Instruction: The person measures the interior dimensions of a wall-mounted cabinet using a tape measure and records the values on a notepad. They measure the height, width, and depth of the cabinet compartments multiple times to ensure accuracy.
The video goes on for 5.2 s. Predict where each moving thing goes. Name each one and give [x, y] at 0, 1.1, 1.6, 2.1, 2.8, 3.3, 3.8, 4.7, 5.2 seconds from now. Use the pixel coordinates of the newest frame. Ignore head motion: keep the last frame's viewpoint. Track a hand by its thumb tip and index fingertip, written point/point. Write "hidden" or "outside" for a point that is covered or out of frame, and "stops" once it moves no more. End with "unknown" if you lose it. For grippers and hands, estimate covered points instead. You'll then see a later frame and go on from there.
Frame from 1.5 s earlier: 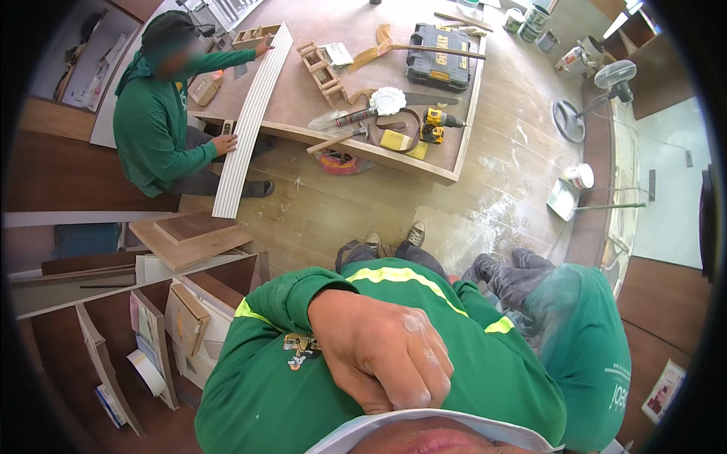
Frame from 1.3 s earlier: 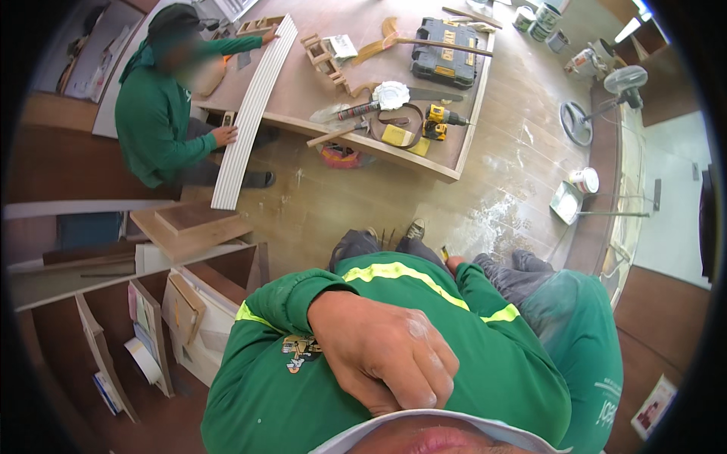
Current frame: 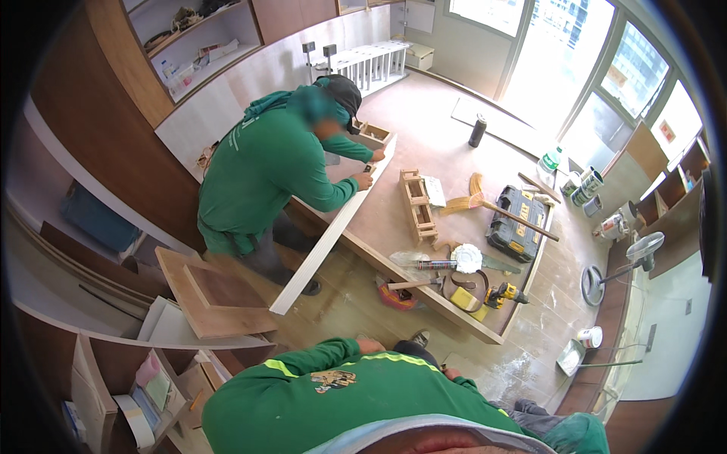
red tape measure with yellow blade: [443, 368] hidden hidden [446, 366] [433, 320] [438, 306] [436, 304] [425, 298] [461, 213]
right hand: [440, 374]/[439, 373] [437, 363]/[440, 363] [430, 355]/[433, 358] [440, 359]/[440, 359] [442, 314]/[438, 320] [453, 352]/[455, 359] [467, 351]/[460, 347] [470, 356]/[470, 360] [549, 270]/[548, 275]

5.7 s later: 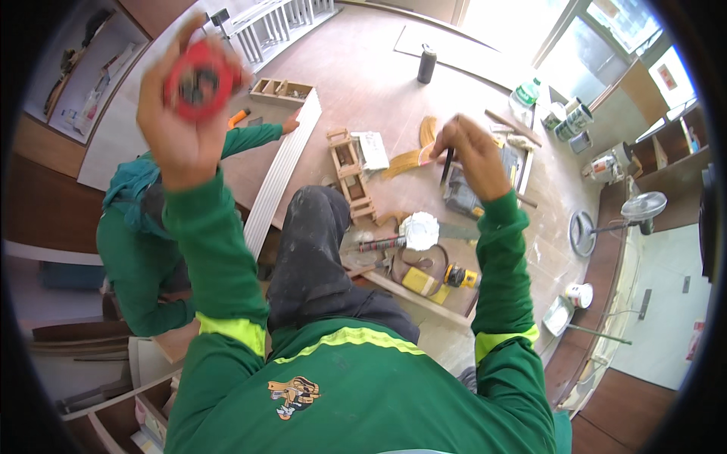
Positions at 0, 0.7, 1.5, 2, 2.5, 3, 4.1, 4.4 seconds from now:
red tape measure with yellow blade: [201, 83] [281, 18] outside outside outside outside outside outside
left hand: [165, 56]/[209, 21] [278, 5]/[284, 9] outside outside outside outside outside outside
right hand: [448, 124]/[442, 140] outside outside outside outside outside unknown

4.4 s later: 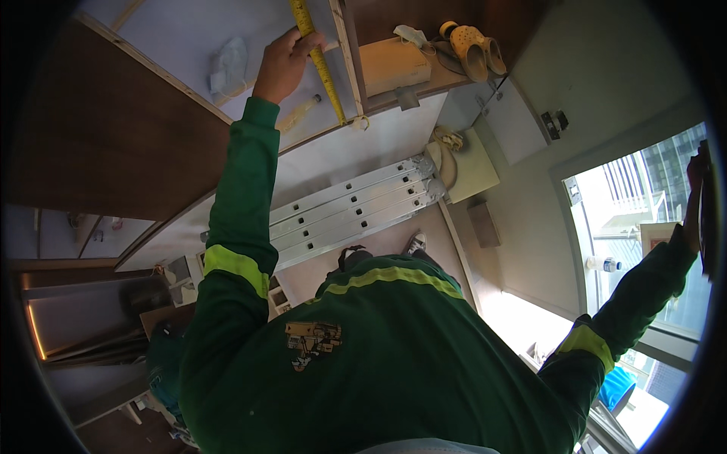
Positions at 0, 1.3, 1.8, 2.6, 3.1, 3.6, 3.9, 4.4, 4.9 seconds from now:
red tape measure with yellow blade: [318, 59] outside hidden hidden hidden hidden hidden hidden hidden
left hand: [318, 36]/[322, 42] [336, 21]/[333, 22] outside outside stops

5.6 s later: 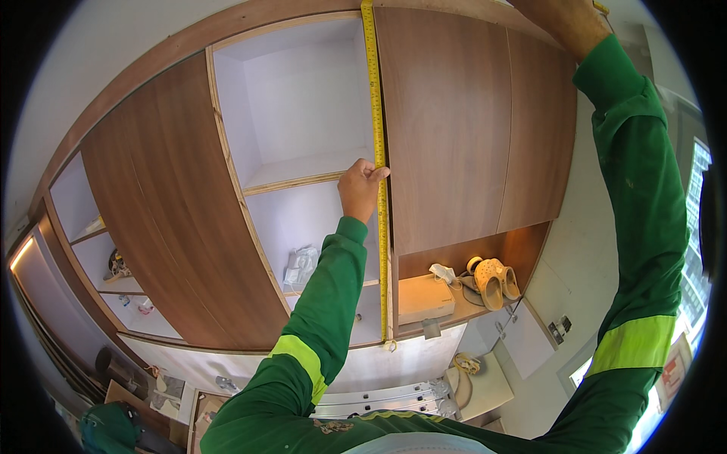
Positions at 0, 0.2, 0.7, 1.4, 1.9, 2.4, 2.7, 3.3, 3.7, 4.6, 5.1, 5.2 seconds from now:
red tape measure with yellow blade: [378, 131] [378, 128] [380, 123] [390, 124] [376, 133] [395, 207] [360, 222] [361, 153] [351, 116] [327, 33] [382, 18] [387, 16]
dark pen: hidden [598, 3] outside hidden hidden hidden hidden hidden hidden hidden hidden hidden
left hand: [388, 170]/[375, 175] [389, 171]/[375, 176] [386, 171]/[374, 175] [386, 170]/[374, 177] [363, 175]/[353, 183] [370, 234]/[366, 233] [279, 256]/[277, 255] [250, 157]/[250, 154] [216, 136]/[218, 131] [214, 64]/[212, 63] [208, 53]/[211, 52] [209, 51]/[212, 52]
right hand: outside outside outside outside outside [525, 83]/[528, 80] [538, 147]/[543, 151] [491, 160]/[503, 171] [452, 119]/[470, 133] [415, 27]/[436, 40] [409, 17]/[419, 22] [412, 17]/[424, 22]

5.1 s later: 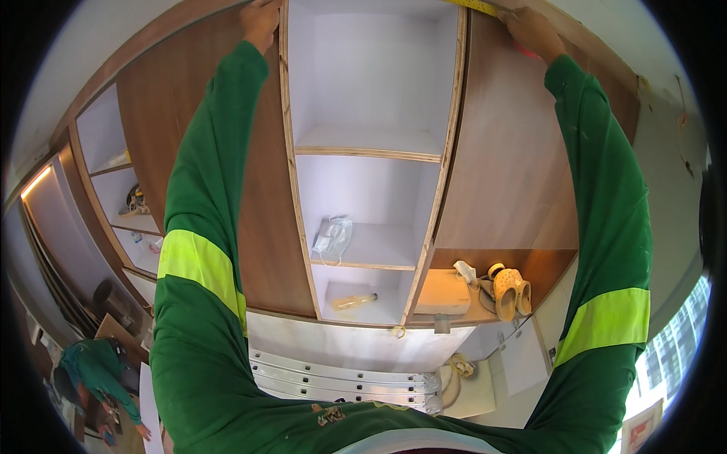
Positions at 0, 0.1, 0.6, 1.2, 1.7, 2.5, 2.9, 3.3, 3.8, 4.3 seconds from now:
red tape measure with yellow blade: [479, 6] [486, 6] outside outside outside outside outside outside outside outside
left hand: outside outside outside [279, 7]/[273, 5] [292, 37]/[274, 18] stops
right hand: [506, 14]/[513, 20] [509, 14]/[518, 23] [502, 6]/[515, 24] [503, 5]/[511, 14] [505, 6]/[509, 16] [507, 9]/[510, 19] [512, 11]/[514, 23] [508, 5]/[511, 11] outside/[509, 6] outside/[505, 5]

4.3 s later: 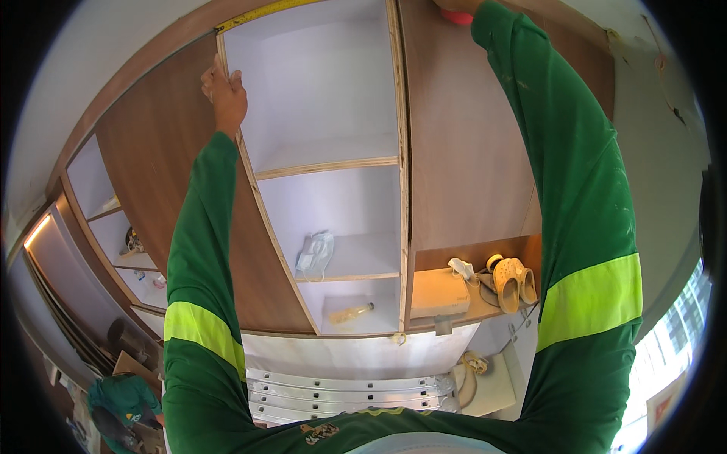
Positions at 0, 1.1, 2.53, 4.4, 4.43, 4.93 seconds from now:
red tape measure with yellow blade: [267, 10] outside [219, 102] [367, 238] stops
left hand: [237, 74]/[219, 55] [296, 0]/outside [208, 104]/[208, 101] [278, 242]/[268, 238] stops

